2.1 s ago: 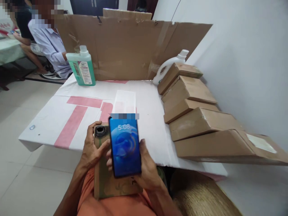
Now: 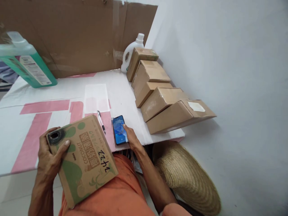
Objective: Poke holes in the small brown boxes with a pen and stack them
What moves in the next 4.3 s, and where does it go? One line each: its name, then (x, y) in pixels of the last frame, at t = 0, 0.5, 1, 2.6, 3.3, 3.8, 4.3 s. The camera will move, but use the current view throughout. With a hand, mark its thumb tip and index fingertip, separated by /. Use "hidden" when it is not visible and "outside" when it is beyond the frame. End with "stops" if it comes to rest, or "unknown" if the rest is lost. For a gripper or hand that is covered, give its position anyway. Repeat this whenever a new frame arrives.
green-printed coconut cardboard box: (84, 159) (81, 154) (75, 151) (12, 78) stops
brown box with white label: (181, 117) (181, 117) (181, 117) (181, 117) (181, 117) (156, 111) (69, 122)
left hand: (70, 138)/(55, 129) (60, 139)/(52, 128) (44, 181)/(63, 157) (24, 93)/(14, 94) (156, 130)/(148, 117) (131, 146)/(121, 118) (54, 147)/(58, 135)
right hand: (122, 123)/(120, 132) (119, 129)/(120, 127) (103, 163)/(99, 138) (50, 109)/(56, 101) (214, 127)/(192, 119) (148, 132)/(147, 123) (87, 136)/(86, 127)

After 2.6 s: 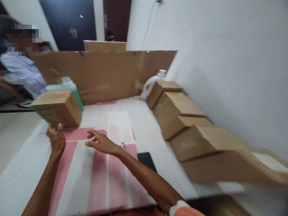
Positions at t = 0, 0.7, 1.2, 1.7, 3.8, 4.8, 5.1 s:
white and black pen: (124, 146) (124, 146) (124, 146) (124, 146) (124, 146) (125, 152) (126, 139)
brown box with white label: (234, 167) (234, 167) (214, 168) (98, 160) outside outside outside
left hand: (61, 123)/(51, 123) (217, 196)/(190, 163) outside/(168, 173) (82, 198)/(84, 175) (94, 182)/(97, 168) (110, 181)/(107, 160) (108, 177)/(106, 160)
right hand: (82, 144)/(85, 132) outside/(262, 178) (207, 199)/(197, 178) (114, 180)/(112, 166) (121, 194)/(116, 169) (130, 168)/(130, 164) (131, 158)/(131, 161)

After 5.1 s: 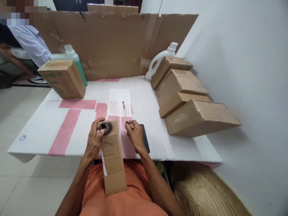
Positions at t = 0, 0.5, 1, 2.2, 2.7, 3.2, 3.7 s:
white and black pen: (125, 112) (130, 139) (131, 139) (153, 137) (142, 135) (147, 128) (122, 123)
left hand: (103, 128)/(104, 120) (109, 129)/(108, 119) (110, 127)/(110, 120) (116, 136)/(112, 119) (118, 137)/(111, 119) (115, 137)/(108, 119) (104, 134)/(97, 120)
right hand: (126, 123)/(126, 126) (113, 127)/(119, 117) (114, 128)/(119, 119) (128, 126)/(120, 128) (117, 133)/(117, 135) (123, 122)/(124, 124) (122, 132)/(124, 130)

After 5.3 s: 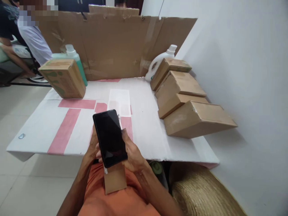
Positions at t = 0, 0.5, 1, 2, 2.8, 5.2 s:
black smartphone: (110, 138) (106, 137) (120, 132) (139, 134) (143, 136) (143, 136)
brown box with white label: hidden hidden hidden (110, 153) (105, 152) (56, 87)
right hand: (122, 127)/(102, 135) (117, 127)/(98, 138) (129, 124)/(112, 131) (143, 129)/(142, 135) unknown

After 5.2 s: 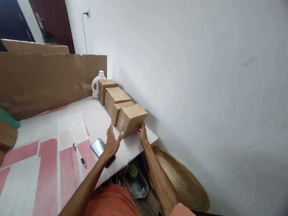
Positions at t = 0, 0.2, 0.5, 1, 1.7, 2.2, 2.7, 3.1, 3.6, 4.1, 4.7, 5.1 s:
plain brown taped box: (132, 119) (130, 123) (101, 132) (28, 183) (28, 183) (26, 181) (9, 190) (41, 215) outside outside stops
left hand: (122, 131)/(113, 124) (129, 131)/(119, 123) (98, 162)/(82, 146) outside/(1, 212) outside outside outside outside (47, 184)/(43, 179) (46, 186)/(39, 191) (48, 185)/(42, 188) (51, 182)/(45, 188)

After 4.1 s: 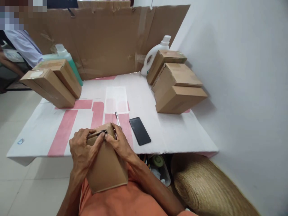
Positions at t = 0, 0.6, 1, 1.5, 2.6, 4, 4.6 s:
white and black pen: (118, 119) (118, 119) (118, 121) (138, 126) (128, 132) (125, 123) (125, 123)
left hand: (101, 133)/(95, 134) (102, 133)/(97, 133) (103, 132)/(98, 133) (111, 137)/(100, 131) (110, 136)/(100, 131) (111, 136)/(99, 129) (110, 135)/(100, 129)
right hand: (104, 135)/(108, 124) (111, 130)/(109, 126) (119, 129)/(120, 129) (122, 124)/(122, 124) (111, 133)/(110, 135) (134, 133)/(143, 127) (136, 132)/(132, 131)

